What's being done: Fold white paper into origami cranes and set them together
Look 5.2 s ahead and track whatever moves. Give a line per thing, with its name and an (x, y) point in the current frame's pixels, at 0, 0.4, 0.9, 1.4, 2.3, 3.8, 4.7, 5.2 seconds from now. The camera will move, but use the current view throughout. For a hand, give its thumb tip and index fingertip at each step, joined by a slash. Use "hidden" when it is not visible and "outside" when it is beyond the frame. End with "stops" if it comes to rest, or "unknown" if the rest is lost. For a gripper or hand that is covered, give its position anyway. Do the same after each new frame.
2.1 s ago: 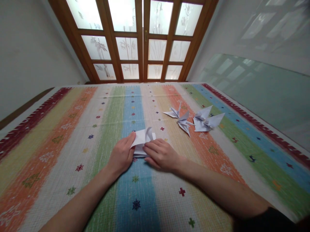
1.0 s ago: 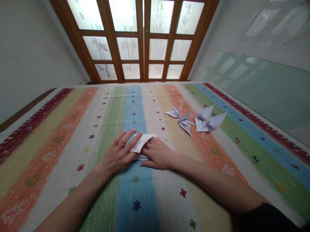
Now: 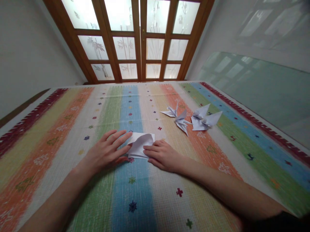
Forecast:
partly folded white origami paper: (140, 146) (143, 144) (146, 143) (147, 143) (148, 142) (144, 140) (143, 138) (144, 137)
left hand: (127, 153)/(129, 148) (134, 144)/(135, 144) (143, 149)/(140, 147) (144, 148)/(141, 149) (143, 146)/(147, 135) (139, 142)/(150, 138) (138, 134)/(141, 129) (142, 132)/(140, 126)
right hand: (148, 161)/(143, 155) (150, 159)/(145, 153) (149, 160)/(150, 157) (149, 161)/(150, 159) (149, 161)/(151, 161) (143, 163)/(143, 155) stops

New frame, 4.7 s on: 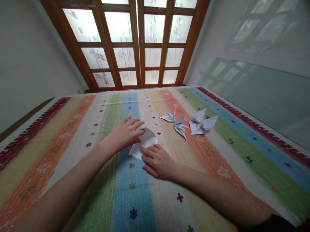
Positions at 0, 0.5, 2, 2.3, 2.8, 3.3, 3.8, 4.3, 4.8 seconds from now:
partly folded white origami paper: (143, 143) (144, 142) (142, 145) (143, 146) (145, 142) (144, 143) (145, 148) stops
left hand: (138, 139)/(141, 135) (142, 137)/(140, 132) (148, 135)/(150, 128) (152, 135)/(155, 130) (146, 129)/(147, 125) (144, 138)/(142, 129) (142, 138)/(143, 133) (142, 136)/(144, 130) (138, 132)/(144, 132)
right hand: (143, 168)/(143, 161) (144, 168)/(142, 161) (144, 167)/(143, 161) (143, 166)/(142, 161) (143, 167)/(142, 161) (143, 166)/(142, 161) (149, 145)/(146, 138) (144, 128)/(141, 130) (145, 128)/(141, 128)

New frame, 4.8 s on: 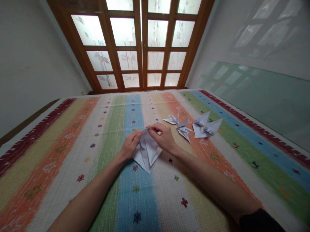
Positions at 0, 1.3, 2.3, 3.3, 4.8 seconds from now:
partly folded white origami paper: (147, 151) (148, 151) (147, 156) (145, 164) (147, 170)

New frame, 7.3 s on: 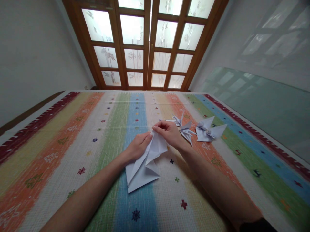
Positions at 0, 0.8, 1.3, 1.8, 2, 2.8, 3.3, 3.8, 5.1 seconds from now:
partly folded white origami paper: (146, 162) (149, 163) (152, 159) (154, 156) (152, 153) (155, 155) (154, 151) (153, 148) (155, 147)
left hand: (153, 135)/(151, 144) (154, 139)/(147, 148) (154, 142)/(149, 149) (152, 142)/(152, 144) (149, 139)/(149, 130) (150, 170)/(150, 158) (150, 157)/(153, 152) (150, 162)/(153, 159) (152, 173)/(155, 168)
right hand: (153, 128)/(153, 130) (153, 130)/(151, 131) (153, 129)/(152, 131) (152, 131)/(151, 133) (151, 132)/(150, 134) (168, 154)/(161, 155) (160, 156)/(159, 159) (157, 153)/(158, 157) (157, 145)/(157, 133)

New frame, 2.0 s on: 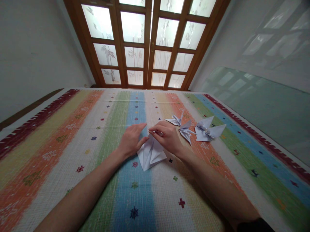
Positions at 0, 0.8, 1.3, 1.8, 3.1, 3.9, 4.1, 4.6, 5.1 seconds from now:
partly folded white origami paper: (151, 152) (154, 154) (153, 150) (152, 147) (154, 146) stops
left hand: (148, 137)/(148, 129) (149, 169)/(149, 156) (149, 156)/(152, 151) (149, 161)/(152, 158) (150, 172)/(154, 166) (156, 177)/(157, 159) (156, 180)/(159, 157) stops
right hand: (150, 131)/(149, 132) (166, 153)/(160, 154) (159, 155)/(158, 158) (156, 152)/(157, 156) (156, 144)/(156, 131) (158, 143)/(156, 130) (158, 141)/(157, 130) (159, 143)/(157, 131) (158, 137)/(154, 132)

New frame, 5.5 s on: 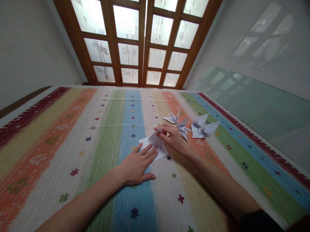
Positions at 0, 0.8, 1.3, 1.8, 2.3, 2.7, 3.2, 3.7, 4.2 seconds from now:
partly folded white origami paper: (155, 146) (157, 163) (156, 164) (154, 163) (153, 167) (154, 167) (153, 167) stops
left hand: (156, 179)/(158, 154) (154, 131)/(155, 135) (153, 129)/(154, 135) (153, 130)/(154, 136) (152, 130)/(153, 136) (152, 129)/(153, 135) (153, 130)/(154, 135) (153, 130)/(153, 134) (150, 129)/(153, 133)
right hand: (157, 132)/(153, 131) (152, 136)/(157, 141) (154, 131)/(155, 130) (153, 134)/(155, 131) (153, 135)/(155, 131) (154, 130)/(154, 130) (154, 132)/(154, 131) (153, 131)/(155, 132) (152, 134)/(154, 135)

